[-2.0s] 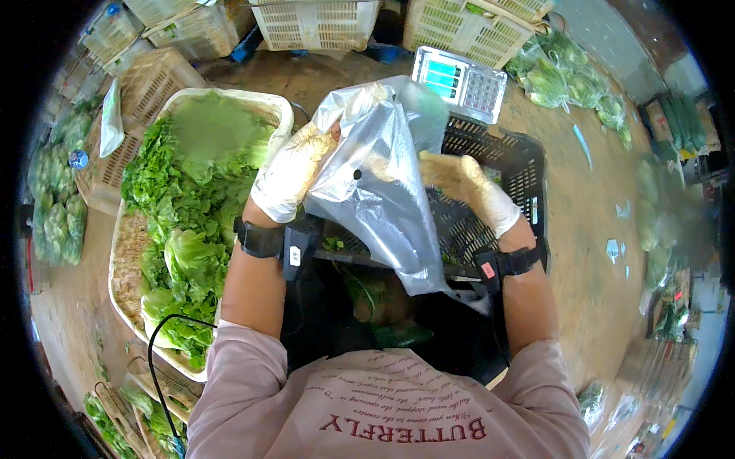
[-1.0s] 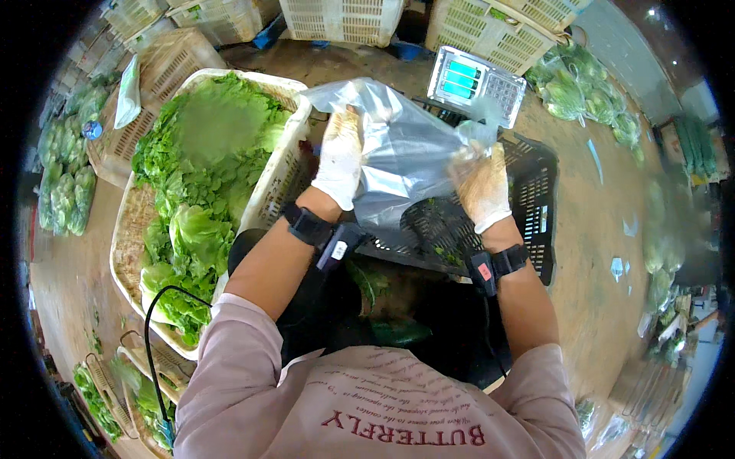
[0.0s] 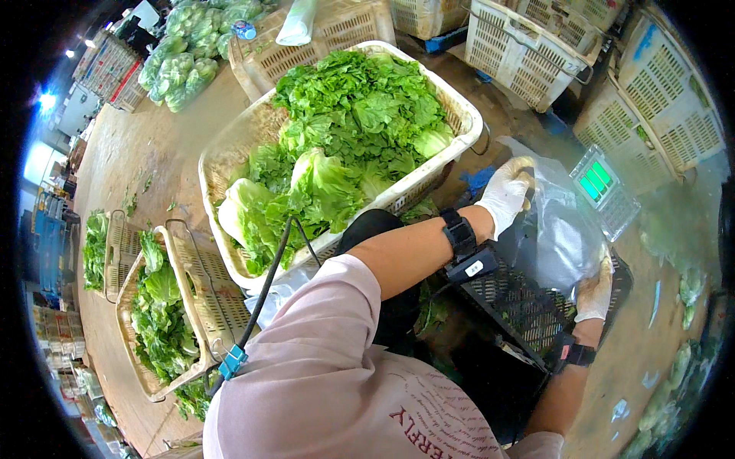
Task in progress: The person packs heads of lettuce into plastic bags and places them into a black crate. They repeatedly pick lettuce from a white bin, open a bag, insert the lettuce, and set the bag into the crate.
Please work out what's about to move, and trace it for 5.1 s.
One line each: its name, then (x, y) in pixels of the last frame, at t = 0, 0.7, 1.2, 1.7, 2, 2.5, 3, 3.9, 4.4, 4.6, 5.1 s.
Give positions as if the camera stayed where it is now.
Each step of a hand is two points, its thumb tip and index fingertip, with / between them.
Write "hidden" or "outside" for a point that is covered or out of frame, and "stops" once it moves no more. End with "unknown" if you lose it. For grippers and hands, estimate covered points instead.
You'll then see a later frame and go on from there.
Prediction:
clear plastic bag: (554, 224) (531, 283) (557, 281) (600, 275) (567, 222) (541, 255) (529, 263) (521, 282) (521, 286) (519, 287) (515, 285)
left hand: (530, 174)/(534, 164) (557, 259)/(553, 252) (564, 241)/(561, 254) (536, 234)/(532, 216) (485, 132)/(489, 148) (521, 190)/(514, 184) (272, 72)/(282, 78) (289, 82)/(298, 91) (287, 121)/(282, 122) (293, 122)/(287, 123) (281, 100)/(293, 104)
right hand: (609, 260)/(600, 247) (567, 261)/(561, 261) (588, 267)/(574, 261) (634, 316)/(634, 308) (625, 296)/(624, 290) (614, 265)/(616, 256) (584, 290)/(585, 283) (577, 305)/(578, 296) (577, 304)/(577, 295) (576, 305)/(576, 296) (571, 294)/(572, 287)

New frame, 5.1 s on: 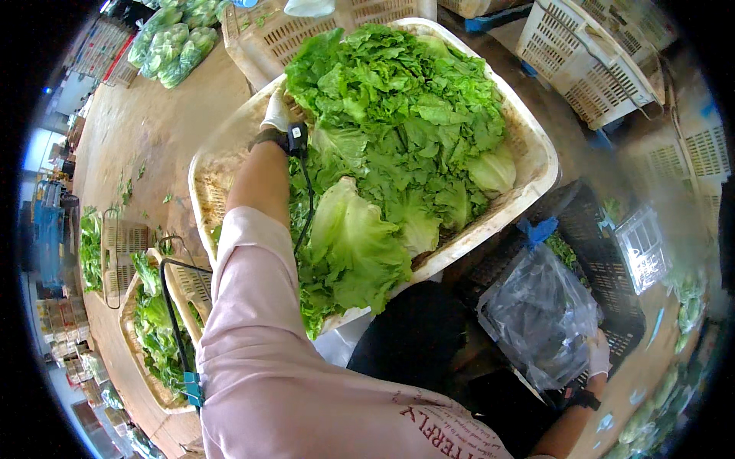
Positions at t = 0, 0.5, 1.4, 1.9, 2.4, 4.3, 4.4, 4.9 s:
clear plastic bag: (540, 317) (541, 308) (587, 295) (599, 340) (625, 316) (619, 301) (619, 302) (643, 274)
green lettuce head: (322, 78) (336, 84) (547, 391) (549, 293) (560, 338) (573, 293) (571, 298) (582, 284)
left hand: (289, 84)/(304, 89) (296, 71)/(302, 67) (581, 379)/(601, 333) (546, 258)/(550, 268) (583, 313)/(583, 303) (566, 252)/(570, 256) (567, 253)/(571, 257) (573, 244)/(579, 247)
right hand: (591, 338)/(592, 329) (593, 336)/(592, 326) (597, 331)/(596, 317) (608, 359)/(607, 352) (607, 355)/(611, 346) (630, 358)/(631, 351) (632, 358)/(632, 352) (629, 352)/(636, 349)

